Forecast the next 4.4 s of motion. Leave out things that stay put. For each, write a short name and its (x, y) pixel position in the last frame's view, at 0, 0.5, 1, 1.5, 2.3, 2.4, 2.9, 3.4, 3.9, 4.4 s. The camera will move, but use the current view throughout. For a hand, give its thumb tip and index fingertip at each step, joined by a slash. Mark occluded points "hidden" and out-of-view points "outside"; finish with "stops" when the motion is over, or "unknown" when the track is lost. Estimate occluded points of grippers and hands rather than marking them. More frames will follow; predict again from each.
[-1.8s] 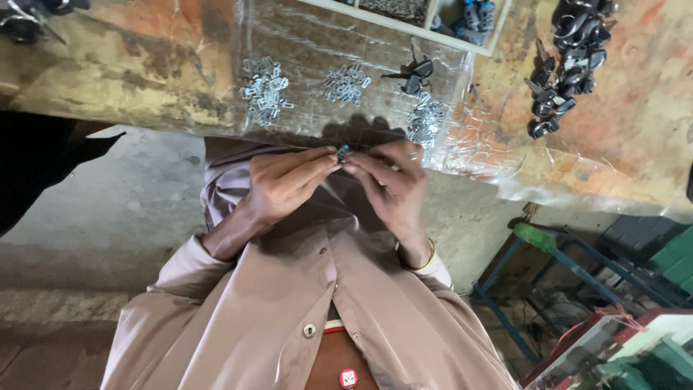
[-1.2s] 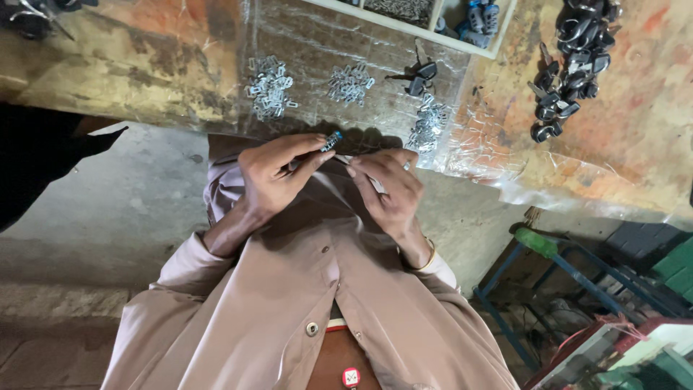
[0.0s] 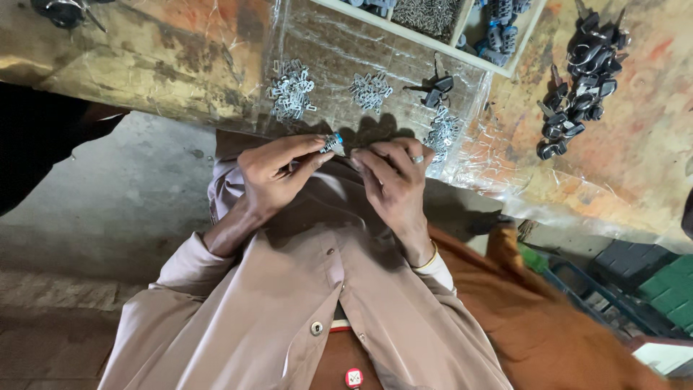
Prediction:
grey lock cylinder with blue cap: (331, 143) (337, 141) (341, 142) (347, 162) (335, 148) (337, 147) hidden hidden hidden hidden
black-headed keys on a ring: (437, 90) (437, 90) (437, 90) (437, 90) (390, 158) (390, 152) hidden hidden hidden hidden
left hand: (325, 154)/(317, 140) (332, 153)/(324, 139) (326, 155)/(329, 144) (343, 164)/(348, 153) (326, 143)/(333, 136) (331, 146)/(337, 138) (358, 161)/(349, 139) (355, 154)/(351, 135) (355, 128)/(360, 106) (431, 8)/outside
right hand: (358, 160)/(357, 151) (377, 132)/(383, 125) (342, 158)/(352, 146) (392, 134)/(407, 112) (376, 157)/(385, 140) (365, 156)/(373, 139) unknown

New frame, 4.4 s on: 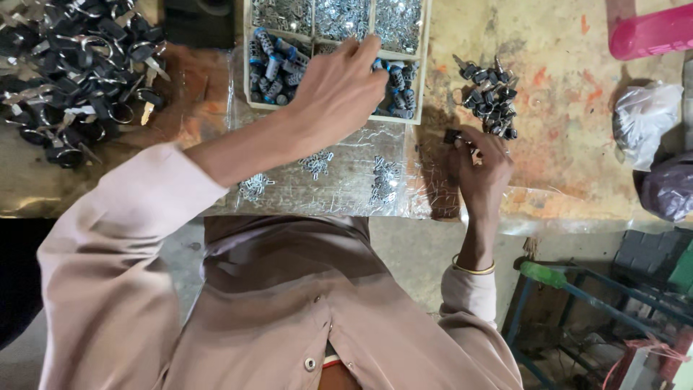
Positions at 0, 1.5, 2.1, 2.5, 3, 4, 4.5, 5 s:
black-headed keys on a ring: (455, 138) hidden (375, 139) stops
left hand: (357, 91)/(360, 83) (336, 82)/(337, 62) (333, 83)/(332, 59) (330, 83)/(329, 59) (333, 87)/(332, 68) stops
right hand: (461, 143)/(464, 127) (361, 100)/(365, 87) (355, 89)/(362, 76) (356, 79)/(366, 71) (349, 76)/(341, 69) (356, 81)/(353, 72) (346, 86)/(339, 78) (353, 90)/(358, 79)

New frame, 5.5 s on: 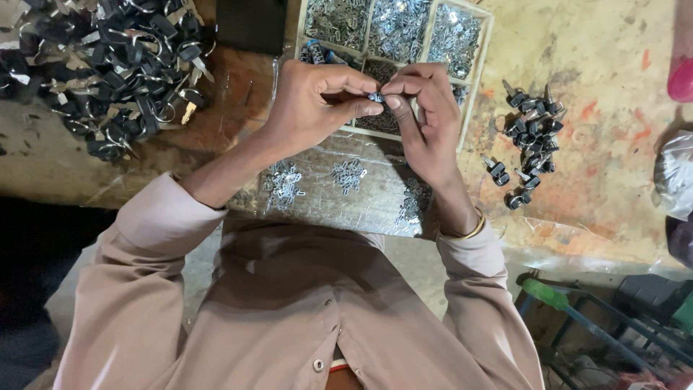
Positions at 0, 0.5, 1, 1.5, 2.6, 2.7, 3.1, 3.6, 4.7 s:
left hand: (376, 106)/(375, 85) (378, 106)/(376, 86) (376, 100)/(380, 79) (374, 101)/(373, 88) (374, 102)/(371, 86) (373, 101)/(371, 87) (372, 102)/(372, 87) (373, 102)/(373, 88) (374, 92)/(371, 78)
right hand: (390, 96)/(391, 89) (389, 97)/(388, 89) (399, 94)/(407, 88) (392, 95)/(387, 85) (393, 101)/(399, 91) (397, 98)/(402, 90) (399, 92)/(402, 86) (391, 100)/(394, 90) (412, 164)/(420, 150)

